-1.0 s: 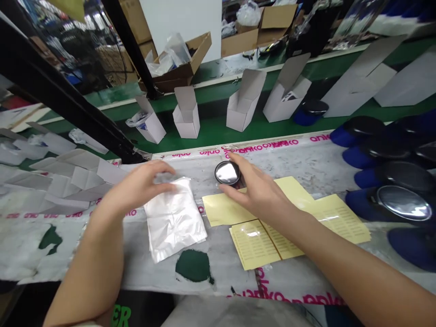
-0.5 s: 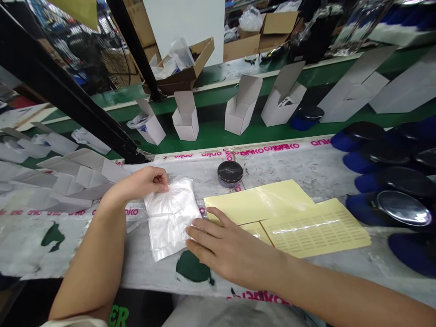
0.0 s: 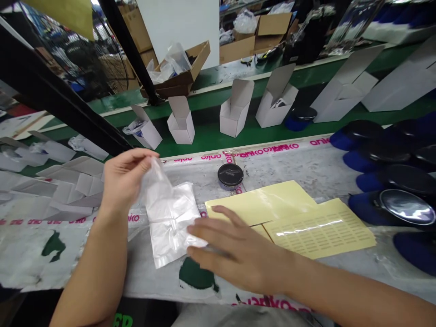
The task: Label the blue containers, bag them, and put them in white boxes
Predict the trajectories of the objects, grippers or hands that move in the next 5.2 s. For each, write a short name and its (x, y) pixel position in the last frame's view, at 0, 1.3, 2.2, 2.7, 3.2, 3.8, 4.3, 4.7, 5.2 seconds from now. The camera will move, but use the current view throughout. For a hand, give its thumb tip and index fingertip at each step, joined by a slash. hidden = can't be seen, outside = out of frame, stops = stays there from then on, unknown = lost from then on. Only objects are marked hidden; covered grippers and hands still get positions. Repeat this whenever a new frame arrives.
blue container with black lid: (230, 177) (230, 177) (218, 169) (171, 132) (151, 123) (146, 132) stops
blue container with black lid: (300, 118) (300, 118) (300, 118) (300, 118) (300, 118) (268, 113) (235, 165) stops
clear plastic bag: (158, 186) (233, 179) (219, 174) (166, 134) (146, 122) (143, 131) stops
single yellow label sheet: (260, 203) (260, 203) (260, 203) (260, 203) (260, 203) (260, 203) (244, 203) (258, 192) (253, 189)
left hand: (159, 158)/(159, 156) (221, 161)/(214, 168) (224, 162)/(211, 150) (184, 160)/(186, 165) (190, 170)/(193, 172) (207, 179)/(206, 184) (227, 201)/(217, 194) (234, 196)/(225, 194) (235, 206)/(233, 198)
right hand: (209, 253)/(192, 251) (246, 165)/(236, 160) (229, 165)/(218, 163) (176, 140)/(176, 126) (154, 133)/(154, 122) (260, 116)/(268, 103) (238, 173)/(232, 152) (235, 218)/(228, 215) (238, 219)/(233, 219)

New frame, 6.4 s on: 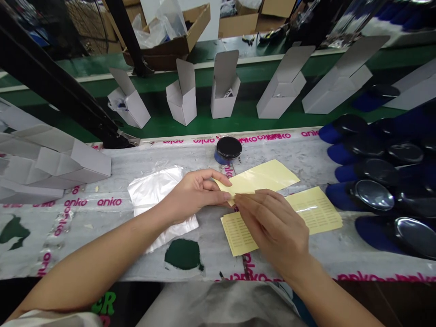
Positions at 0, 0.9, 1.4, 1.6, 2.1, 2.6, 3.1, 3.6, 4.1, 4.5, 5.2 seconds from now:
blue container with black lid: (228, 150) (210, 171) (211, 174) (212, 174) (208, 174) (211, 165) stops
clear plastic bag: hidden hidden hidden hidden hidden (160, 207) (157, 200) (197, 187) (212, 200) (220, 206) (211, 164)
left hand: (235, 195)/(231, 185) (213, 182)/(216, 159) (210, 182)/(219, 161) (208, 181)/(219, 160) (193, 182)/(197, 160) (170, 172)/(170, 175) (171, 156)/(175, 163) (205, 168)/(198, 155) (218, 176)/(213, 172) (208, 190)/(199, 186) (189, 167)/(197, 161)
right hand: (243, 203)/(231, 202) (211, 185)/(215, 163) (221, 177)/(219, 181) (220, 177)/(219, 180) (208, 185)/(208, 156) (188, 231)/(173, 226) (190, 238)/(175, 238) (209, 173)/(209, 175) (220, 170)/(224, 164) (234, 164)/(239, 158) (231, 164)/(229, 162)

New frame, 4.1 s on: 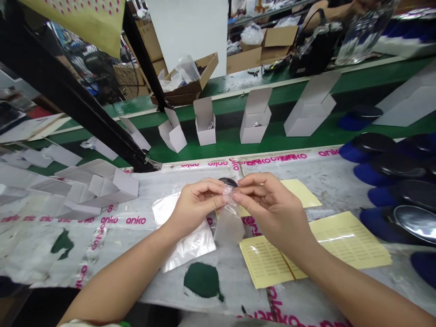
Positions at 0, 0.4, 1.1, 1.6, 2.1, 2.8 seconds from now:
blue container with black lid: (228, 184) (228, 184) (228, 184) (218, 181) (208, 175) (174, 102)
clear plastic bag: (228, 223) (236, 229) (227, 186) (219, 172) (207, 174) (173, 104)
left hand: (232, 200)/(228, 196) (224, 213)/(216, 208) (206, 188)/(213, 183) (214, 176)/(208, 168) (185, 150)/(185, 144) (170, 131)/(165, 127)
right hand: (234, 194)/(237, 189) (246, 190)/(251, 183) (246, 186)/(243, 185) (216, 191)/(218, 165) (206, 183)/(203, 162) (173, 112)/(176, 93)

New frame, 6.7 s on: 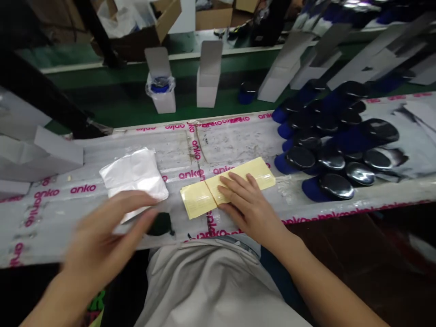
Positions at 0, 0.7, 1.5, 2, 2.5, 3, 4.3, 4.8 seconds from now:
banded stack of yellow label sheets: (227, 187) (211, 180) (211, 182) (227, 187) (217, 191) (220, 187) (218, 190) (216, 190)
left hand: (146, 217)/(156, 200) (194, 190)/(198, 169) (241, 172)/(245, 157) (259, 178)/(265, 165) (244, 171)/(245, 171) (250, 168)/(249, 161) (250, 177)/(254, 171) (248, 175)/(253, 169)
right hand: (221, 204)/(216, 192) (249, 181)/(250, 162) (246, 170)/(247, 158) (264, 173)/(263, 163) (248, 179)/(251, 163) (256, 173)/(251, 165) (263, 173)/(256, 175) (261, 170)/(259, 176)

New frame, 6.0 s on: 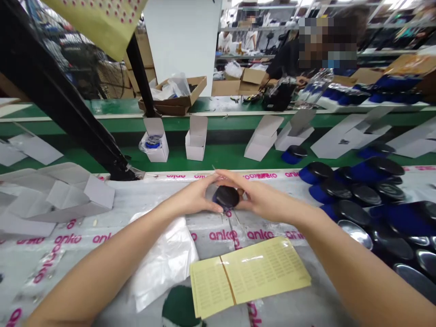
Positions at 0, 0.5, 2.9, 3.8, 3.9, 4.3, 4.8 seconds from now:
blue container with black lid: (225, 197) (228, 206) (228, 202) stops
clear plastic bag: hidden hidden (152, 207) (239, 251) (246, 240) (235, 227) (229, 200)
left hand: (225, 213)/(231, 179) (235, 226)/(235, 201) (149, 177)/(155, 168) (218, 212)/(211, 212) (216, 214)/(209, 215) (220, 208)/(215, 207) (202, 201)/(208, 202)
right hand: (237, 203)/(216, 170) (234, 210)/(233, 216) (190, 276)/(166, 275) (229, 213)/(226, 223) (236, 221)/(241, 229) (243, 210)/(248, 206) (243, 212)/(238, 203)

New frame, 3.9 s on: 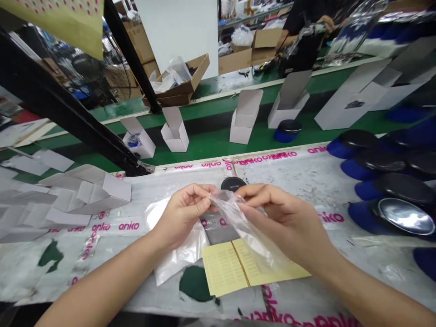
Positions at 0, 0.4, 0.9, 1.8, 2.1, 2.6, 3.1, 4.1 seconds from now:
blue container with black lid: (233, 186) (233, 186) (233, 186) (226, 191) (170, 138) (154, 133) (149, 133) (149, 133)
blue container with black lid: (287, 131) (287, 131) (287, 131) (287, 131) (287, 131) (287, 131) (259, 131) (262, 162)
clear plastic bag: (245, 225) (240, 213) (236, 186) (224, 191) (168, 138) (149, 134) (145, 134) (145, 134)
banded stack of yellow label sheets: (258, 263) (258, 263) (258, 263) (258, 263) (258, 263) (258, 263) (258, 263) (268, 257)
stack of clear plastic bags: (176, 241) (176, 241) (176, 241) (176, 241) (176, 241) (176, 228) (197, 208) (203, 199)
left hand: (216, 201)/(210, 202) (226, 194)/(221, 194) (209, 189)/(215, 189) (217, 177)/(220, 182) (182, 202)/(178, 189) (173, 205)/(175, 198) (206, 190)/(212, 185) (285, 250)/(265, 232)
right hand: (238, 206)/(244, 215) (249, 195)/(256, 191) (254, 197)/(247, 188) (223, 197)/(221, 173) (170, 153)/(166, 130) (153, 150)/(149, 134) (250, 134)/(257, 124) (304, 246)/(310, 217)

